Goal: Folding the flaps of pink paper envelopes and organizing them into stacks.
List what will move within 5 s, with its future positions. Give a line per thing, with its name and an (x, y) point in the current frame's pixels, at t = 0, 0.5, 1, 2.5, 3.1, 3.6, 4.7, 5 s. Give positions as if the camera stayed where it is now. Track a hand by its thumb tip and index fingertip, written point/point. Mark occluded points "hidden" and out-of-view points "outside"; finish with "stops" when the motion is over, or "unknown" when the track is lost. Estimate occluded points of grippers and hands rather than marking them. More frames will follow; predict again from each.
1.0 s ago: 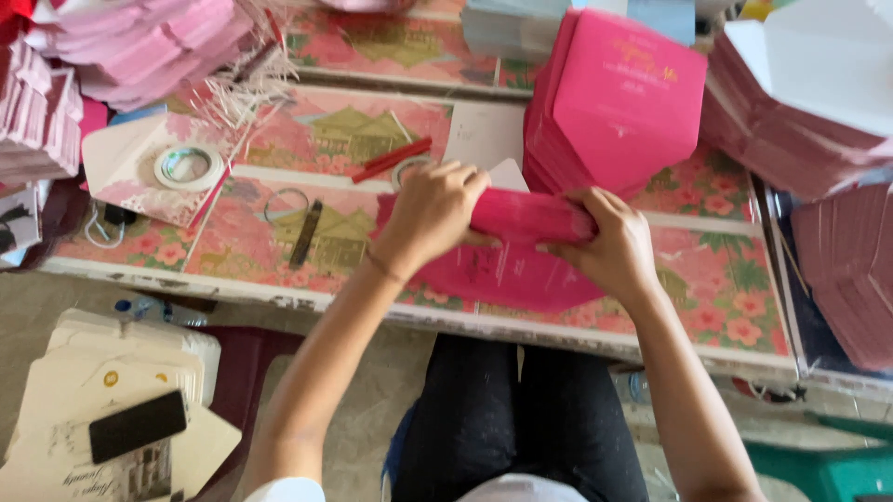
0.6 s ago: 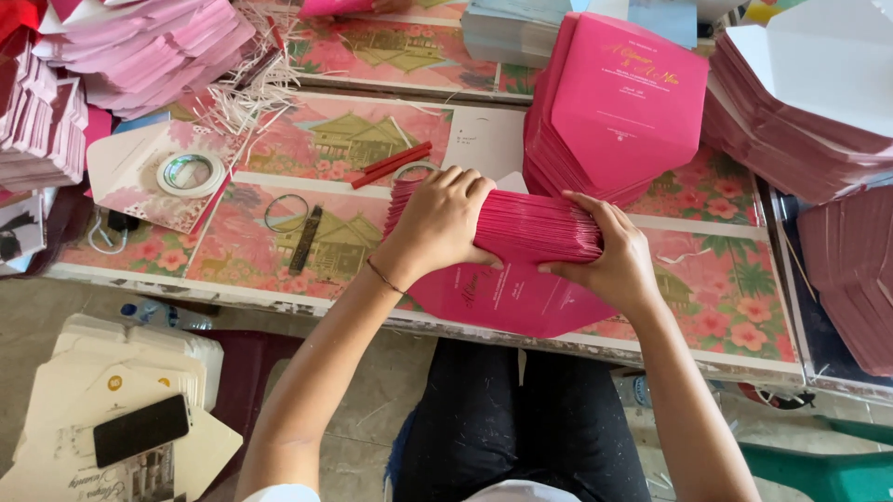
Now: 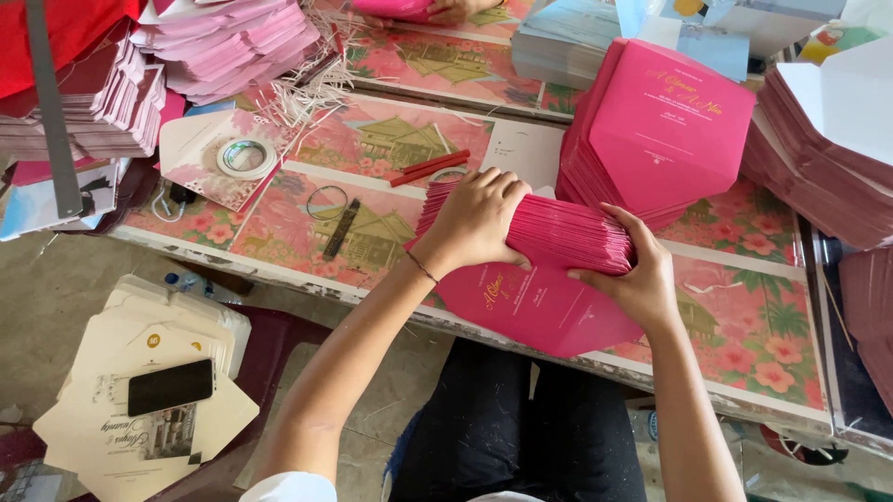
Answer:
bundle of pink envelopes: (537, 268) (544, 268) (548, 268) (528, 262) (548, 246) (535, 255) (815, 142) (718, 82)
left hand: (523, 271)/(523, 198) (526, 268)/(527, 197) (522, 264)/(528, 196) (494, 282)/(518, 187) (491, 242)/(466, 158) (493, 246)/(470, 171) (693, 153)/(686, 78) (652, 15)/(643, 30)
right hand: (567, 280)/(604, 203) (570, 279)/(608, 209) (571, 277)/(609, 209) (578, 271)/(610, 230) (545, 198)/(612, 46) (517, 275)/(541, 193) outside (807, 36)/(801, 59)

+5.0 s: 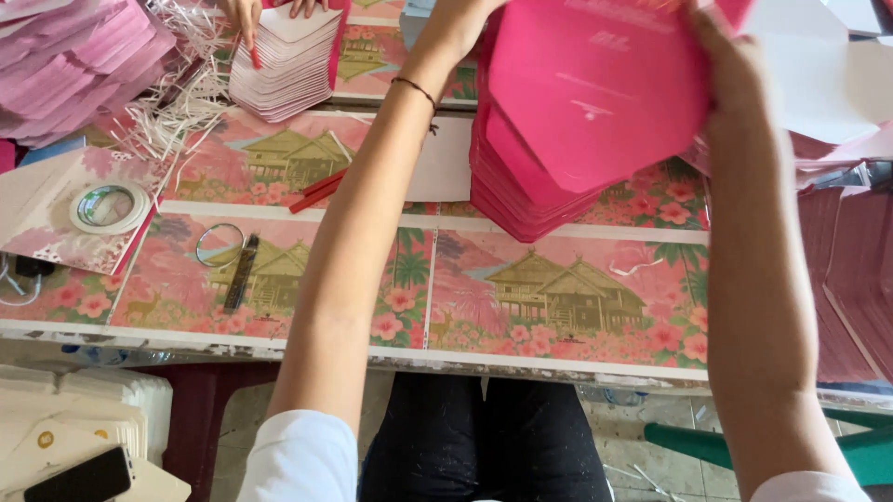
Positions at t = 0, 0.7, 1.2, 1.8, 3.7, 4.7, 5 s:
bundle of pink envelopes: (597, 77) (560, 78) (555, 82) (567, 87) stops
bundle of pink envelopes: (823, 70) (823, 70) (823, 70) (823, 70) (608, 481) (477, 426) (480, 422)
left hand: outside/(519, 13) (494, 56)/(454, 73) (498, 39)/(497, 59) (495, 15)/(471, 41) (476, 449)/(457, 403) (446, 422)/(408, 354) (463, 390)/(433, 332)
right hand: (680, 14)/(681, 34) (622, 65)/(656, 56) (664, 266)/(683, 232) (748, 175)/(815, 120) outside/(715, 474) (555, 436)/(558, 389) (557, 412)/(574, 358)

